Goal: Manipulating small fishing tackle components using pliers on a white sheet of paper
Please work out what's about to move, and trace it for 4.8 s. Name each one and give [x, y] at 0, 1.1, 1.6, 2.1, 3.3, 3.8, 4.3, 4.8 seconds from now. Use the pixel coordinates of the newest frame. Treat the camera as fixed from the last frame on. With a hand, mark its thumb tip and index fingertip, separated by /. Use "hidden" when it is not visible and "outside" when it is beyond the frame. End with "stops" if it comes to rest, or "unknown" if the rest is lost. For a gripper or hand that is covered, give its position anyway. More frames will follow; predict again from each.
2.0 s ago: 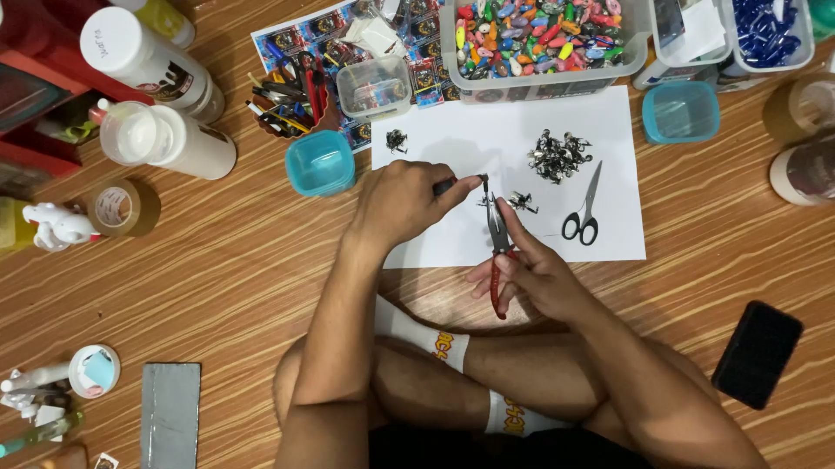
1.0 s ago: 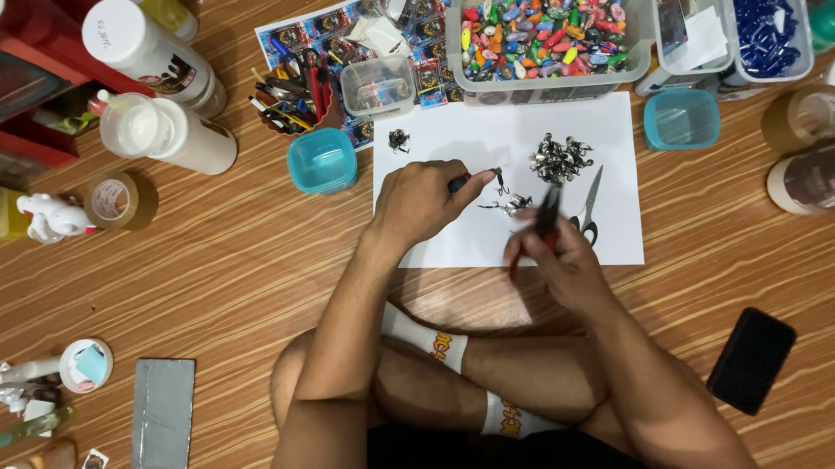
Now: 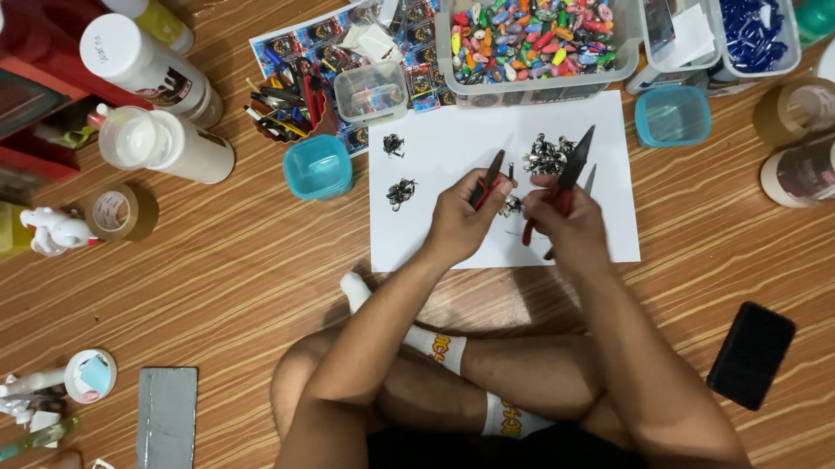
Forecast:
long-nose pliers with red handles: [564, 186] [552, 203] [545, 208] [547, 208] [560, 208] [573, 191] [573, 189] [566, 210]
short pliers with red and black handles: [487, 182] [489, 187] [489, 189] [481, 180] [462, 158] [484, 173] [490, 186] [487, 189]
small dark metal swivel with hook: [511, 176] [512, 183] [506, 188] [508, 185] [498, 186] [519, 198] [523, 203] [512, 181]
left hand: [508, 190]/[508, 188] [505, 195]/[503, 191] [502, 194]/[500, 191] [500, 192]/[497, 195] [492, 176]/[484, 173] [510, 192]/[508, 182] [511, 200]/[512, 198] [502, 198]/[512, 175]
right hand: [529, 203]/[539, 180] [572, 222]/[562, 210] [556, 226]/[551, 216] [560, 227]/[554, 214] [525, 214]/[531, 196] [542, 196]/[536, 199] [542, 193]/[537, 199] [569, 227]/[556, 193]

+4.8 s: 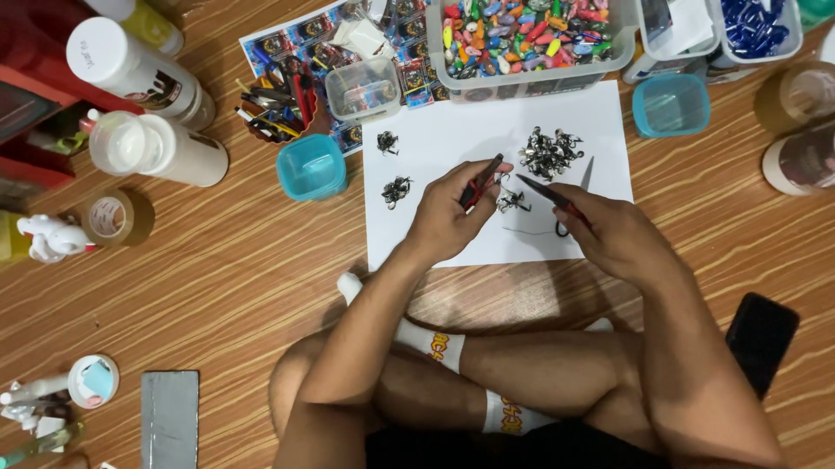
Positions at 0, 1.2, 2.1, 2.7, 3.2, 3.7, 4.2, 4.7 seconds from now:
long-nose pliers with red handles: [561, 203] [538, 213] [550, 189] [578, 160] [485, 209] [482, 208] [544, 199] [549, 216]
short pliers with red and black handles: [480, 184] [475, 196] [489, 191] [476, 179] [452, 164] [446, 162] [472, 171] [487, 178]
small dark metal swivel with hook: [505, 176] [498, 189] [522, 196] [557, 174] hidden hidden hidden hidden
small dark metal swivel with hook: hidden hidden hidden hidden hidden hidden [513, 175] [516, 198]
left hand: [496, 193]/[505, 170] [490, 207]/[504, 189] [506, 213]/[496, 189] [487, 196]/[486, 180] [471, 169]/[473, 168] [465, 167]/[467, 167] [492, 184]/[489, 176] [502, 193]/[504, 191]
right hand: [565, 220]/[551, 186] [540, 230]/[536, 220] [529, 208]/[530, 193] [555, 178]/[556, 171] [492, 211]/[492, 203] [491, 215]/[492, 208] [516, 185]/[523, 185] [516, 202]/[522, 198]

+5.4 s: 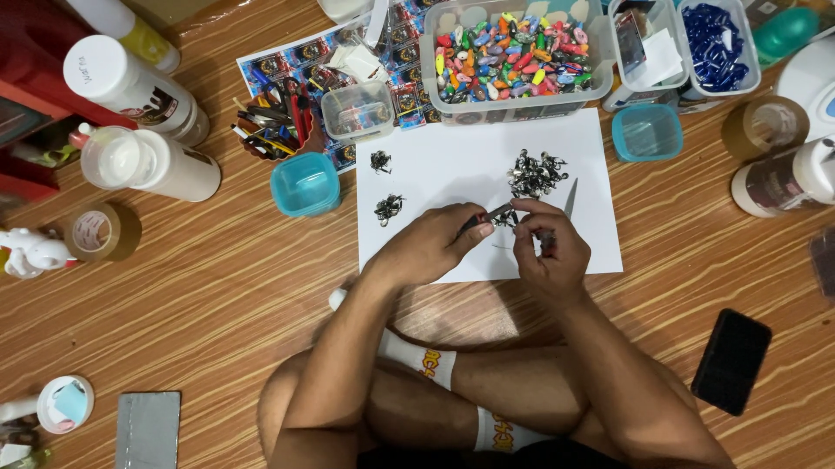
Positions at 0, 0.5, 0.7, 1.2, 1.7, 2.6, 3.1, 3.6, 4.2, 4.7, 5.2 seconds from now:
long-nose pliers with red handles: [545, 240] [543, 240] [543, 239] [537, 242] [495, 251] [490, 241] [489, 243] [533, 224] [549, 219] [553, 203] [547, 209]
short pliers with red and black handles: [476, 221] [472, 222] [473, 221] [472, 217] [434, 197] [446, 203] [447, 200] [445, 202] [460, 214] [475, 204] [475, 203]
small dark metal swivel with hook: [510, 208] [507, 211] [508, 211] [506, 210] [468, 196] [480, 196] [481, 194] [482, 202] [499, 211] [503, 215] [502, 206]
left hand: [480, 229]/[485, 226] [481, 230]/[475, 233] [482, 228]/[474, 232] [485, 226]/[466, 229] [449, 201]/[429, 206] [465, 200]/[444, 209] [468, 197]/[450, 202] [465, 200]/[445, 207] [479, 213]/[462, 223] [488, 200]/[493, 212] [496, 223]/[500, 193]
right hand: [525, 224]/[527, 232] [517, 223]/[520, 231] [519, 223]/[520, 229] [515, 220]/[513, 222] [492, 267]/[490, 208] [496, 250]/[489, 206] [492, 250]/[493, 204] [527, 232]/[514, 204] [510, 215]/[511, 219] [526, 201]/[521, 214] [532, 225]/[526, 202]

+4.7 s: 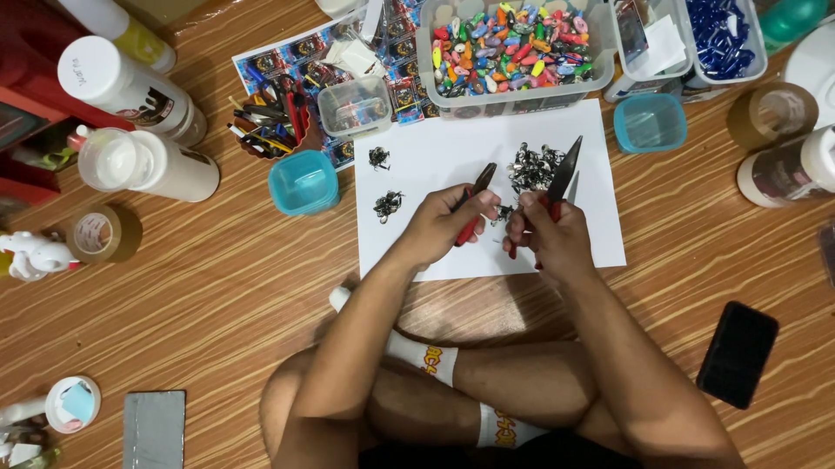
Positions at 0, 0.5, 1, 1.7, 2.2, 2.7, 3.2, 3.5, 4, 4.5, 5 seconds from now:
long-nose pliers with red handles: [555, 195] [548, 201] [542, 226] [543, 229] [537, 231] [526, 234] [535, 215] [546, 212] [536, 222] [533, 225] [561, 213]
short pliers with red and black handles: [475, 198] [475, 197] [479, 208] [476, 214] [473, 213] [467, 215] [468, 203] [478, 214] [476, 205] [475, 201] [461, 189]
small dark metal swivel with hook: [504, 208] [503, 200] [500, 206] [508, 207] [503, 205] [495, 209] [492, 196] [510, 212] [501, 209] [500, 222] [526, 209]
left hand: [488, 194]/[494, 206] [496, 217]/[501, 187] [497, 221]/[506, 200] [491, 225]/[506, 201] [483, 224]/[502, 200] [474, 229]/[493, 211] [475, 220]/[482, 192] [489, 230]/[492, 219] [494, 213]/[496, 205] [495, 215]/[497, 206] [482, 199]/[483, 194]
right hand: [527, 194]/[522, 208] [534, 218]/[528, 195] [550, 244]/[535, 222] [547, 245]/[530, 224] [538, 248]/[521, 228] [522, 251]/[513, 239] [521, 229]/[517, 217] [521, 223]/[521, 219] [507, 233]/[511, 227] [505, 234]/[509, 228] [538, 215]/[537, 217]

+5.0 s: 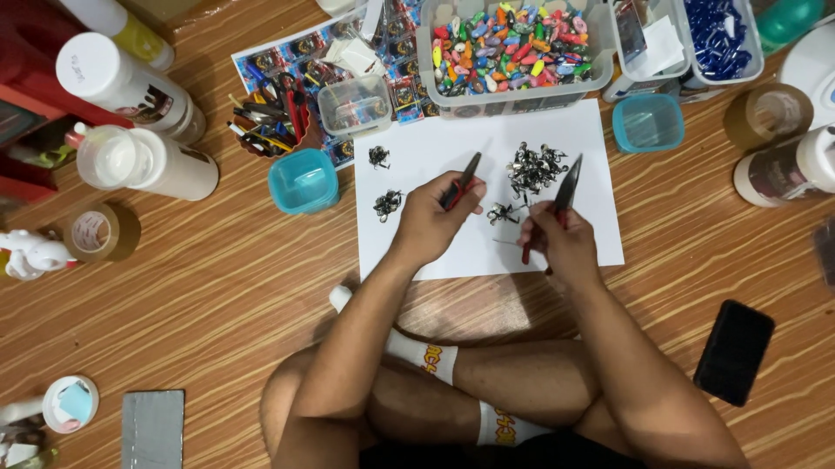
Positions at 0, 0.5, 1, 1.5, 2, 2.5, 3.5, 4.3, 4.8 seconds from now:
long-nose pliers with red handles: [560, 208] [573, 183] [506, 209] [509, 206] [544, 187] [551, 135] [534, 193] [538, 187] [537, 187]
short pliers with red and black handles: [461, 184] [454, 179] [466, 191] [467, 196] [460, 190] [463, 174] [457, 200] [443, 197] [457, 201]
small dark metal swivel with hook: [524, 205] [550, 178] hidden hidden hidden hidden hidden hidden hidden
tangled bunch of metal swivels: [504, 214] [504, 214] [504, 214] [504, 214] [518, 201] [523, 157] [484, 205] [477, 195] [479, 206]
left hand: [481, 194]/[483, 189] [462, 182]/[473, 183] [477, 197]/[483, 200] [477, 203]/[483, 208] [474, 198]/[475, 199] [483, 181]/[483, 170] [478, 209]/[477, 194] [467, 210]/[462, 187] [476, 212]/[474, 195]
right hand: [536, 210]/[535, 212] [560, 181]/[555, 174] [516, 225]/[516, 211] [514, 221]/[516, 214] [525, 197]/[525, 197] [527, 147]/[527, 145] [503, 209]/[507, 199] [499, 200]/[509, 181] [497, 202]/[507, 183]

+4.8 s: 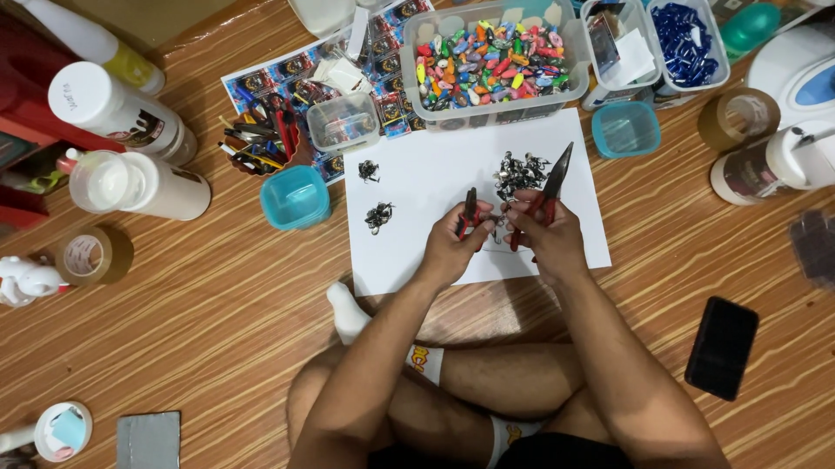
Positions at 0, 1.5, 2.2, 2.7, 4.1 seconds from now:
tangled bunch of metal swivels: [500, 220] [502, 214] [499, 219] [504, 219] [484, 228]
left hand: [489, 225]/[487, 208] [476, 221]/[474, 205] [485, 226]/[485, 211] [494, 231]/[492, 215] [469, 223]/[467, 213]
right hand: [510, 214]/[519, 196] [521, 216]/[528, 201] [522, 217]/[521, 205] [516, 221]/[515, 205] [527, 207]/[532, 200]

